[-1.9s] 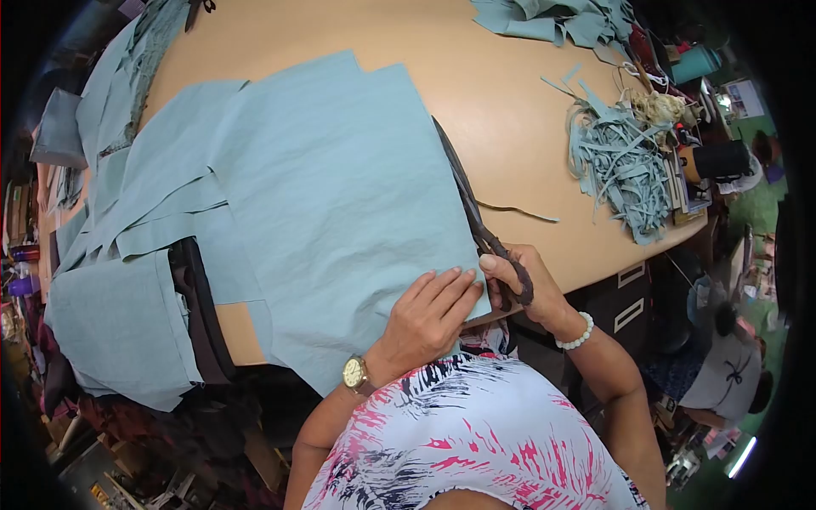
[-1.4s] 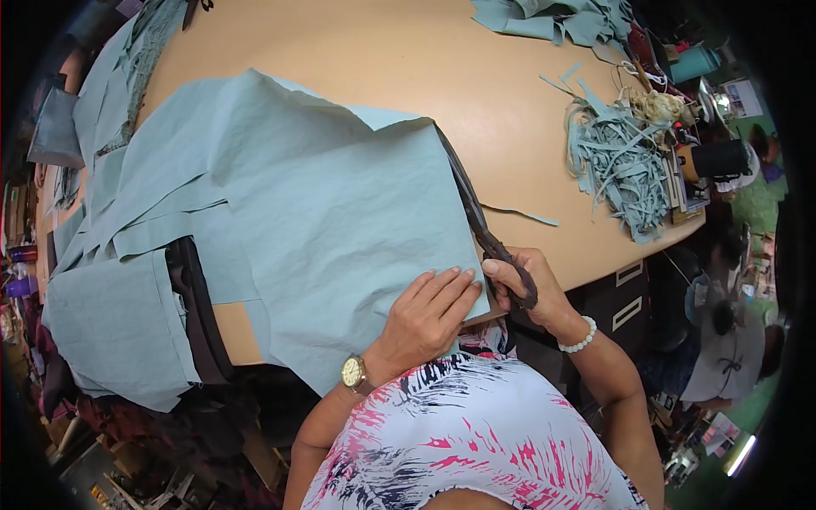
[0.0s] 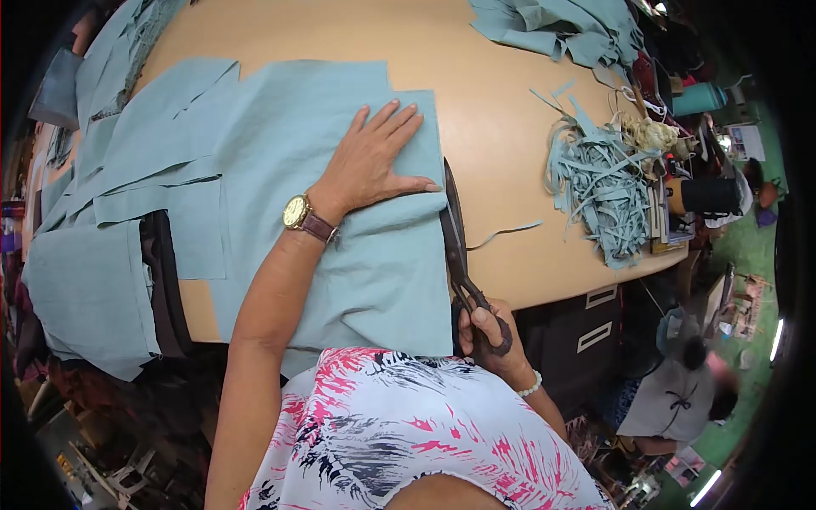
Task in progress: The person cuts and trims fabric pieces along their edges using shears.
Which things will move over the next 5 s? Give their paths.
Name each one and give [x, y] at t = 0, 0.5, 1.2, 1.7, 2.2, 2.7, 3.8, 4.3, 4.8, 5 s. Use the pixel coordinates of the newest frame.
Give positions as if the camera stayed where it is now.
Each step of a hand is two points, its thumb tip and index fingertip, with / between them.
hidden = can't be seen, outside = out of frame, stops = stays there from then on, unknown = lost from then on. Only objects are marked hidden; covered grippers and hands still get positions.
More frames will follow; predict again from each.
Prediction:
large dark tailor's shears: [460, 270] [455, 262] [454, 264] [450, 230] [450, 231] [449, 209] [448, 206] [446, 207] [445, 214] [445, 215]
left hand: [429, 188]/[417, 115] [428, 188]/[417, 112] [431, 191]/[415, 111] [432, 191]/[413, 104] [432, 191]/[411, 105] [434, 188]/[410, 102] [430, 167]/[410, 105] [428, 163]/[410, 105] unknown
right hand: [473, 310]/[465, 327] [479, 293]/[460, 317] [463, 300]/[460, 323] [468, 259]/[457, 286] [459, 262]/[457, 290] [462, 236]/[457, 267] [470, 230]/[452, 261] [461, 232]/[451, 263] [458, 237]/[451, 271] [458, 239]/[452, 273]

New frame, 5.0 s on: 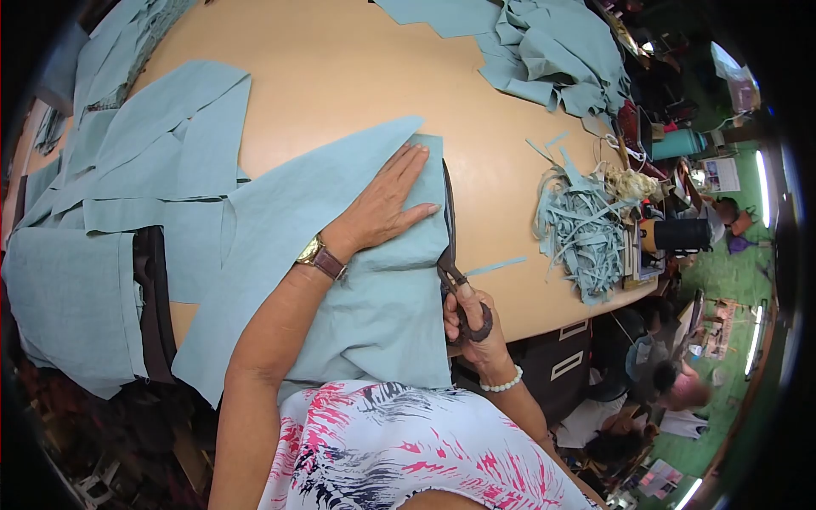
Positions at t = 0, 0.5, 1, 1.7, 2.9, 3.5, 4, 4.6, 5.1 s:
large dark tailor's shears: [449, 260] [453, 250] [455, 246] [465, 286] [458, 247] [463, 254] [457, 263] [451, 256] [448, 253]
light teal fabric panel: [351, 269] [351, 269] [351, 267] [354, 271] [341, 242] [360, 241] [378, 269] [366, 287] [356, 289]
right hand: [461, 284]/[451, 313] [472, 265]/[453, 294] [481, 262]/[458, 293] [493, 319]/[475, 342] [493, 285]/[476, 304] [491, 318]/[481, 314] [489, 347]/[472, 326] [459, 354]/[454, 323] [448, 352]/[450, 325]

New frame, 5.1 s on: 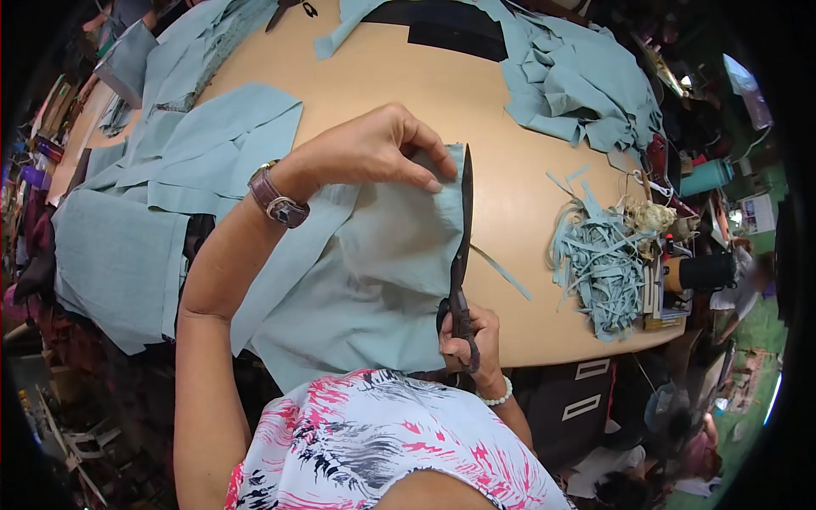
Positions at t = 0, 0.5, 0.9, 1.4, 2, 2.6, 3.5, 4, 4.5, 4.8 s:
large dark tailor's shears: [458, 270] [452, 271] [451, 269] [454, 267] [487, 199] [480, 145] stops
light teal fabric panel: [357, 274] [352, 275] [356, 274] [359, 276] [347, 296] [350, 299] [369, 301] [318, 178] outside [378, 188]
thin teal fabric strip: [500, 269] [500, 269] [500, 269] [500, 269] [464, 213] [430, 175] hidden hidden hidden hidden
left hand: [437, 193]/[450, 177] [431, 192]/[444, 179] [432, 197]/[443, 183] [438, 201]/[453, 184] [375, 221]/[380, 223] [378, 230]/[384, 230] [415, 201]/[443, 194] outside unknown
right hand: [436, 350]/[447, 332] [425, 338]/[446, 337] [428, 343]/[447, 329] [426, 342]/[447, 327] [482, 255]/[506, 255] [467, 198]/[470, 192] [564, 169]/[559, 149] [461, 113]/[453, 106] [669, 67]/[675, 56] [437, 287]/[434, 284]

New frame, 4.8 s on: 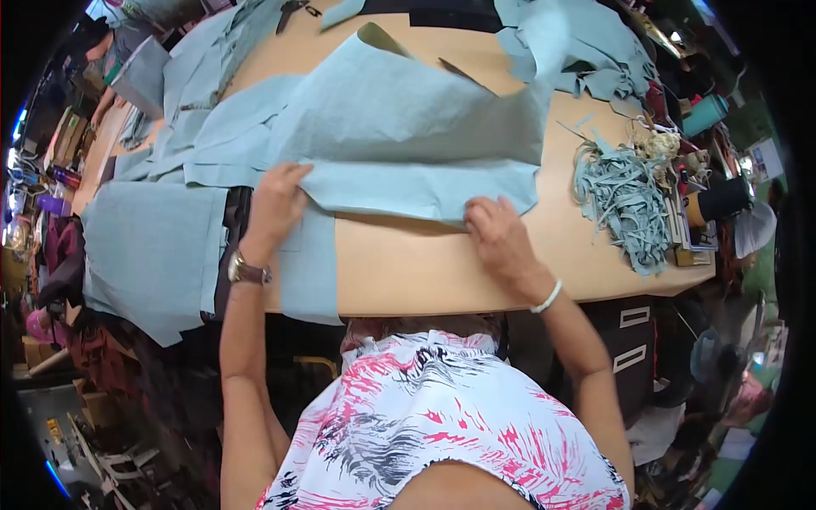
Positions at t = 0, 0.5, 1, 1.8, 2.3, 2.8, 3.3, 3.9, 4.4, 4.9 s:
light teal fabric panel: [408, 140] [392, 179] [326, 215] [310, 212] [312, 182] [281, 39] [203, 103] [239, 109] stops
light teal fabric panel: [153, 255] [153, 255] [153, 255] [153, 255] [153, 255] [153, 255] [153, 255] [114, 231] [62, 175] [163, 71]
left hand: [300, 195]/[310, 164] [407, 244]/[431, 222] [274, 253]/[291, 238] [323, 300]/[313, 296] [306, 227]/[296, 237] unknown
right hand: [477, 220]/[474, 215] [524, 203]/[514, 184] [304, 128]/[291, 109] [341, 186]/[340, 156] [357, 138]/[358, 125] [393, 103]/[401, 92] [379, 108]/[390, 92] [381, 113]/[389, 97] [95, 137]/[96, 117] unknown

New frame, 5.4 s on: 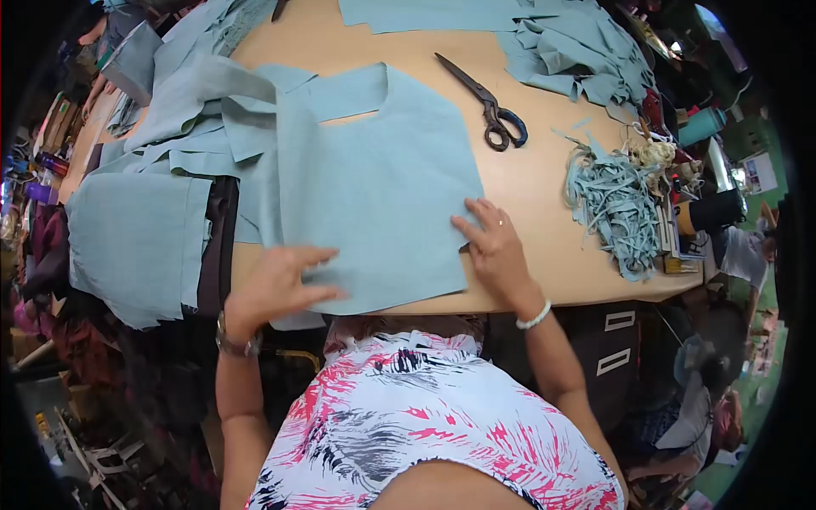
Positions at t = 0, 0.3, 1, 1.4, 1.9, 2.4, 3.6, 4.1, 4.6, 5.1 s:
large dark tailor's shears: [488, 103] [488, 103] [488, 103] [488, 103] [489, 100] [530, 190] [519, 285] [524, 338] [516, 331] [510, 315]
light teal fabric panel: [370, 198] [397, 205] [451, 158] [442, 170] [434, 190] [395, 199] [428, 197] [394, 219] stops
left hand: [338, 293]/[330, 256] [412, 78]/[384, 55] outside [373, 13]/outside [463, 194]/[465, 143] [478, 263]/[480, 229] [454, 132]/[458, 108] [470, 258]/[484, 236] [477, 259]/[487, 242] [479, 272]/[490, 254]
right hand: [475, 240]/[457, 220] [472, 258]/[463, 234] [483, 242]/[480, 210] [475, 241]/[474, 219] [501, 114]/[502, 104] [526, 226]/[540, 217] [505, 324]/[514, 330] [518, 379]/[522, 382] [509, 379]/[516, 381] [497, 361]/[511, 361]

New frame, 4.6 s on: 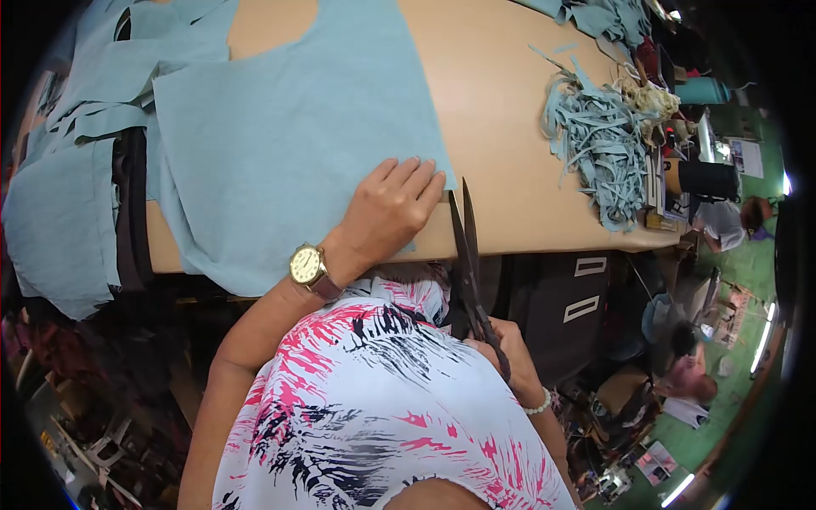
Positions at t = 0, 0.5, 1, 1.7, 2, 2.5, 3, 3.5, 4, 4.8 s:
large dark tailor's shears: [471, 283] [462, 265] [459, 263] [460, 271] [462, 269] [451, 255] [451, 258] [451, 259] [447, 243] [448, 249]
light teal fabric panel: [300, 147] [303, 153] [304, 155] [304, 154] [305, 156] [306, 161] [306, 161] [310, 164] [312, 166] [312, 171]
left hand: [421, 196]/[434, 175] [423, 213]/[437, 190] [425, 213]/[438, 190] [425, 212]/[437, 190] [420, 214]/[436, 193] [418, 234]/[435, 210] [410, 229]/[437, 190] [411, 233]/[441, 192] [410, 237]/[441, 200] [407, 245]/[438, 207]
right hand: [461, 344]/[470, 344] [445, 325]/[464, 323] [442, 327]/[460, 325] [445, 336]/[464, 335] [449, 337]/[463, 333] [439, 318]/[451, 316] [439, 317]/[448, 321] [437, 321]/[448, 326] [445, 297]/[437, 304] [433, 310]/[440, 314]

